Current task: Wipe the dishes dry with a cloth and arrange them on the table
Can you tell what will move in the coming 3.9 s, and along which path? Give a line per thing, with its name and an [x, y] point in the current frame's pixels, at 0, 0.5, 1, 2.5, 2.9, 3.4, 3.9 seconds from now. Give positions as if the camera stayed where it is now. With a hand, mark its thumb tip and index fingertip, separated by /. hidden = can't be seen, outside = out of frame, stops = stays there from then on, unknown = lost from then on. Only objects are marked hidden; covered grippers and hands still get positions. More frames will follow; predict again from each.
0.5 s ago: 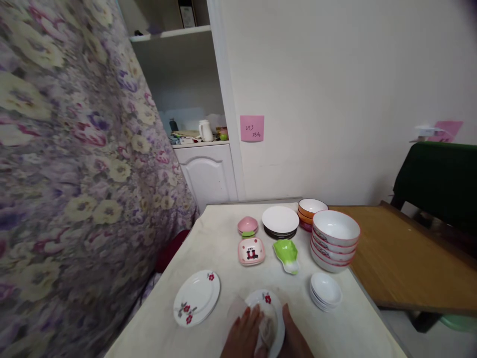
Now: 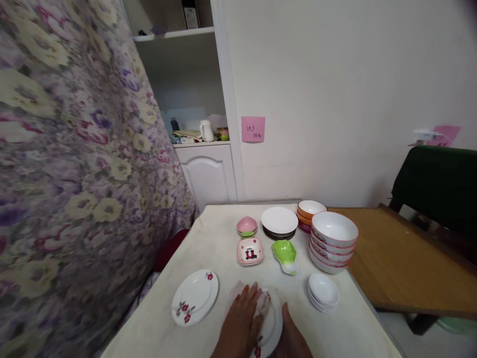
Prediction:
white wiping cloth: [257, 303] [269, 324] [245, 309] [240, 317] [241, 318] stops
left hand: [258, 319]/[262, 294] [265, 338]/[271, 305] [247, 308]/[240, 295] [248, 313]/[246, 304] [249, 315]/[249, 301] [250, 319]/[250, 307] [252, 320]/[253, 310]

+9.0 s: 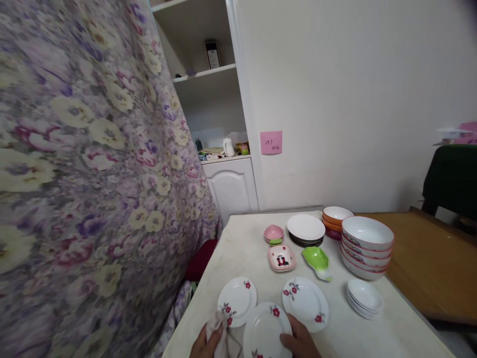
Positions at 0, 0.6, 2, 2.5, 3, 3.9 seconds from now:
white wiping cloth: hidden [207, 323] [275, 329] [263, 321] [269, 306] [270, 315]
white plate with red flowers: [237, 301] [222, 305] [217, 308] stops

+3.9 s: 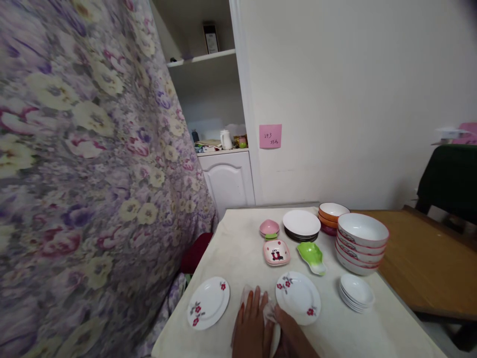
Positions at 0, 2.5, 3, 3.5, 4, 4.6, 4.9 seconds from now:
white wiping cloth: [262, 308] [256, 329] [258, 334] [258, 333] [262, 336] [257, 336] [264, 336]
white plate with red flowers: [259, 326] [271, 336] [272, 340] [271, 340] [276, 351] [271, 348] [279, 347]
left hand: [266, 321]/[266, 295] [248, 321]/[244, 309] [251, 322]/[250, 311] [252, 322]/[251, 309] [263, 314]/[263, 304] [258, 312]/[260, 305] [261, 321]/[260, 309]
right hand: [274, 314]/[264, 304] [278, 355]/[263, 320] [281, 354]/[267, 319] outside/[264, 321] [283, 347]/[268, 315] [279, 343]/[267, 313] [283, 349]/[271, 314]

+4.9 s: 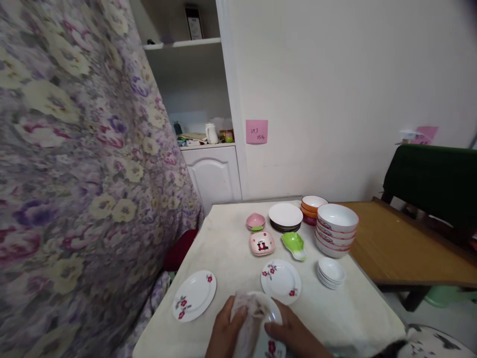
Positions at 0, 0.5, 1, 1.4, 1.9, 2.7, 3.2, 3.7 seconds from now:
white wiping cloth: [249, 320] [254, 318] [266, 311] [266, 317] [270, 327] [256, 320] [252, 322] hidden
white plate with red flowers: [262, 328] [269, 329] [279, 322] [282, 327] [287, 343] [273, 325] [270, 326] [270, 339]
left hand: [246, 307]/[245, 297] [251, 308]/[250, 300] [262, 296]/[262, 287] [264, 303]/[264, 295] [270, 319]/[272, 311] [250, 301]/[252, 296] [247, 304]/[248, 298] unknown
right hand: [266, 328]/[256, 300] [275, 328]/[261, 302] [289, 320]/[276, 293] [283, 316]/[280, 293] [283, 336]/[269, 319] [278, 326]/[270, 306] [276, 334]/[267, 307] [282, 356]/[263, 328]

